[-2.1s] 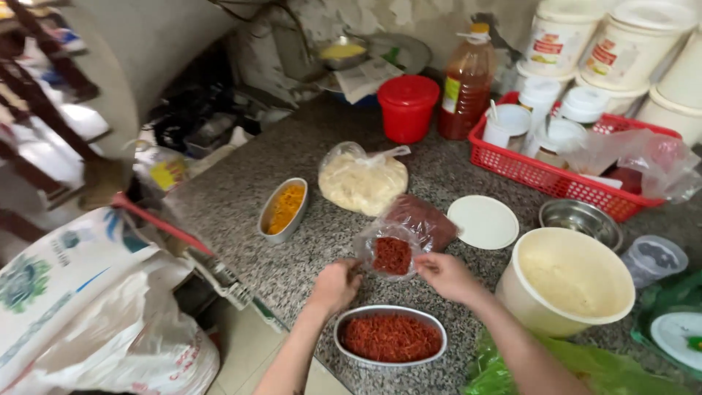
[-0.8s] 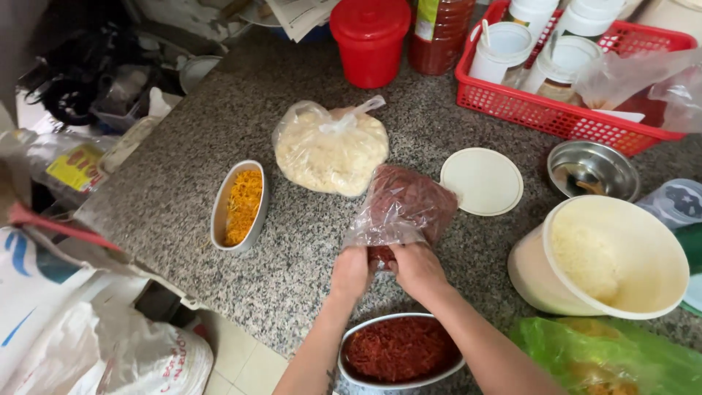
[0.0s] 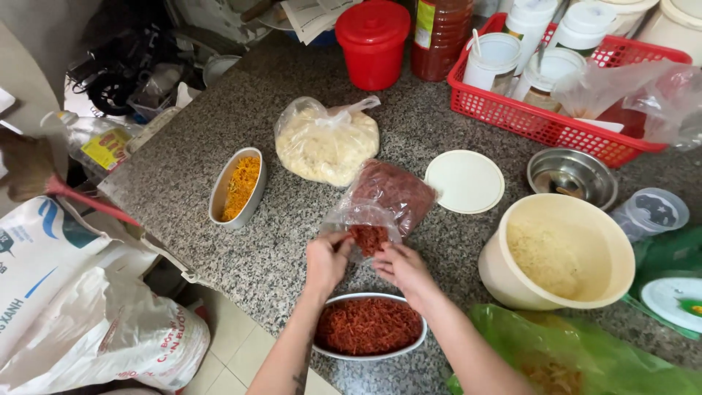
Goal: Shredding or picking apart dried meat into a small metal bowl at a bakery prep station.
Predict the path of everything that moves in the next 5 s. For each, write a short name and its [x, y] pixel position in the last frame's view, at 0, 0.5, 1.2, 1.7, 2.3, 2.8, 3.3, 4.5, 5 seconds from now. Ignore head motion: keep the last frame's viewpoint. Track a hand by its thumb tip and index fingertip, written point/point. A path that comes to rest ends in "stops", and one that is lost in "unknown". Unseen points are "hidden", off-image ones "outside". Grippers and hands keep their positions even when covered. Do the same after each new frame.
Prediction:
clear plastic bag of red dried meat: [381, 205] [387, 221] stops
clump of red dried meat: [367, 239] [383, 320] [375, 335] [377, 334] [373, 329] [376, 330] [379, 331] [374, 329] [378, 339]
left hand: [352, 242]/[355, 237] [387, 331]/[388, 304] [365, 328]/[374, 321] [370, 333]/[374, 323] [366, 330]/[369, 326] [370, 329]/[372, 326] [372, 332]/[379, 330] [362, 325]/[361, 328] [373, 330]/[378, 324]
right hand: [388, 246]/[386, 244] [389, 304]/[380, 304] [388, 324]/[381, 316] [388, 324]/[381, 318] [383, 327]/[382, 323] [384, 323]/[381, 326] [383, 328]/[381, 324] [381, 334]/[378, 330] [389, 323]/[382, 333]

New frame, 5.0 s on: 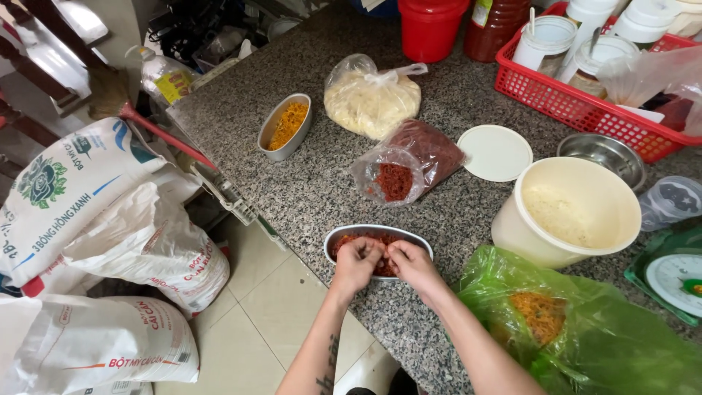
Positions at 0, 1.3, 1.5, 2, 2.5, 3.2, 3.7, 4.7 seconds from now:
right hand: [394, 249]/[386, 258] [383, 260]/[385, 253] [381, 255]/[380, 250] [391, 250]/[389, 249] [386, 252]/[383, 250] [390, 250]/[388, 250] [391, 252]/[391, 252] [388, 243]/[384, 236]

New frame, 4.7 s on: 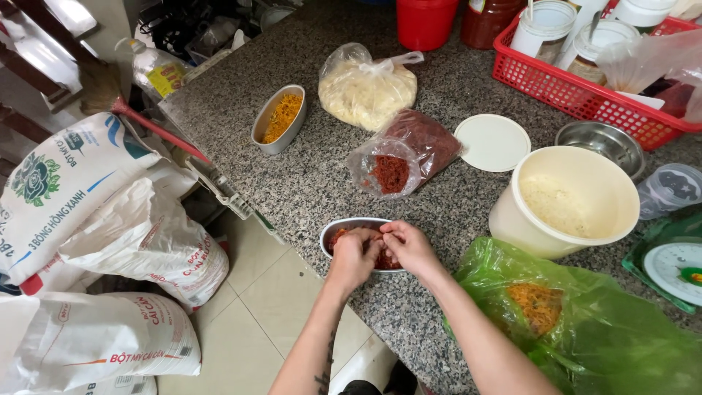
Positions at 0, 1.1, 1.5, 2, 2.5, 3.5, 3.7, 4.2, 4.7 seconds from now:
left hand: [380, 245]/[382, 241] [376, 245]/[376, 240] [376, 238]/[380, 243] [370, 239]/[373, 234] [370, 235]/[373, 240] [358, 242]/[361, 241] [364, 241]/[368, 236] [368, 248]/[373, 239] [357, 243]/[366, 240]
right hand: [386, 235]/[383, 228] [385, 242]/[383, 241] [384, 244]/[379, 241] [384, 243]/[382, 242] [384, 244]/[378, 243] [407, 234]/[402, 236] [404, 237]/[397, 228] [381, 229]/[380, 222] [387, 240]/[384, 236]

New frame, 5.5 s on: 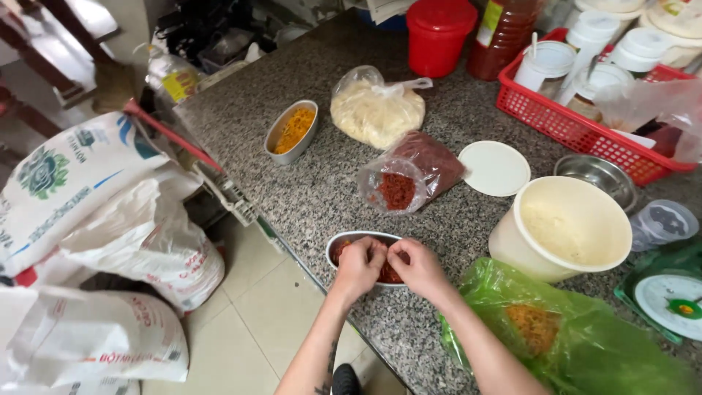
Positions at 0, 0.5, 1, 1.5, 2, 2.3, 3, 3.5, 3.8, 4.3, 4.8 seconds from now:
right hand: [387, 258]/[387, 256] [388, 259]/[387, 256] [389, 260]/[389, 257] [389, 246]/[386, 247] [389, 258]/[388, 255] [391, 255]/[389, 252] [395, 257]/[390, 256] [399, 254]/[396, 253] [402, 255]/[398, 255] [393, 257]/[392, 254] [397, 252]/[393, 252]

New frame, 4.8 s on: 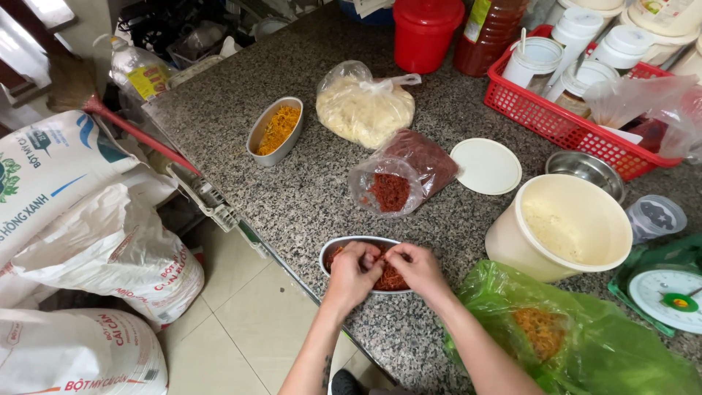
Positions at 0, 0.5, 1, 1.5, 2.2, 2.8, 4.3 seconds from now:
left hand: [381, 267]/[379, 260] [381, 264]/[380, 251] [375, 261]/[379, 257] [364, 257]/[368, 258] [379, 260]/[383, 255] [368, 259]/[372, 262] [371, 253]/[373, 254]
right hand: [389, 259]/[384, 258] [400, 249]/[386, 246] [387, 257]/[385, 257] [381, 271]/[382, 260] [389, 258]/[381, 250] stops

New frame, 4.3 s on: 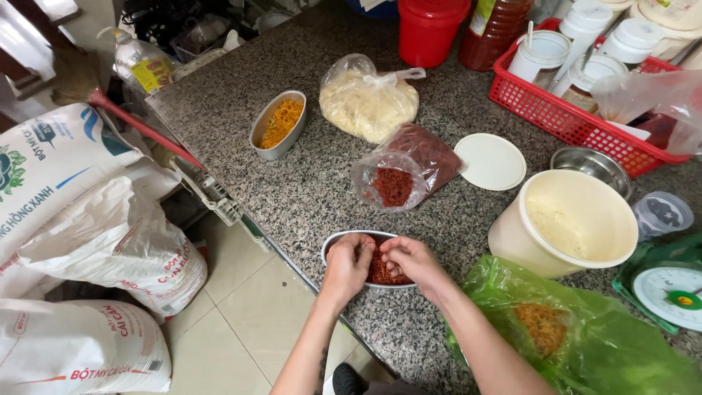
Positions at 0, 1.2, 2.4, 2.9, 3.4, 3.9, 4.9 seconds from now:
left hand: [374, 247]/[375, 249] [364, 253]/[368, 258] [361, 247]/[367, 246] [375, 254]/[375, 241] [376, 258]/[377, 256] [373, 261]/[375, 258] [374, 264]/[374, 262]

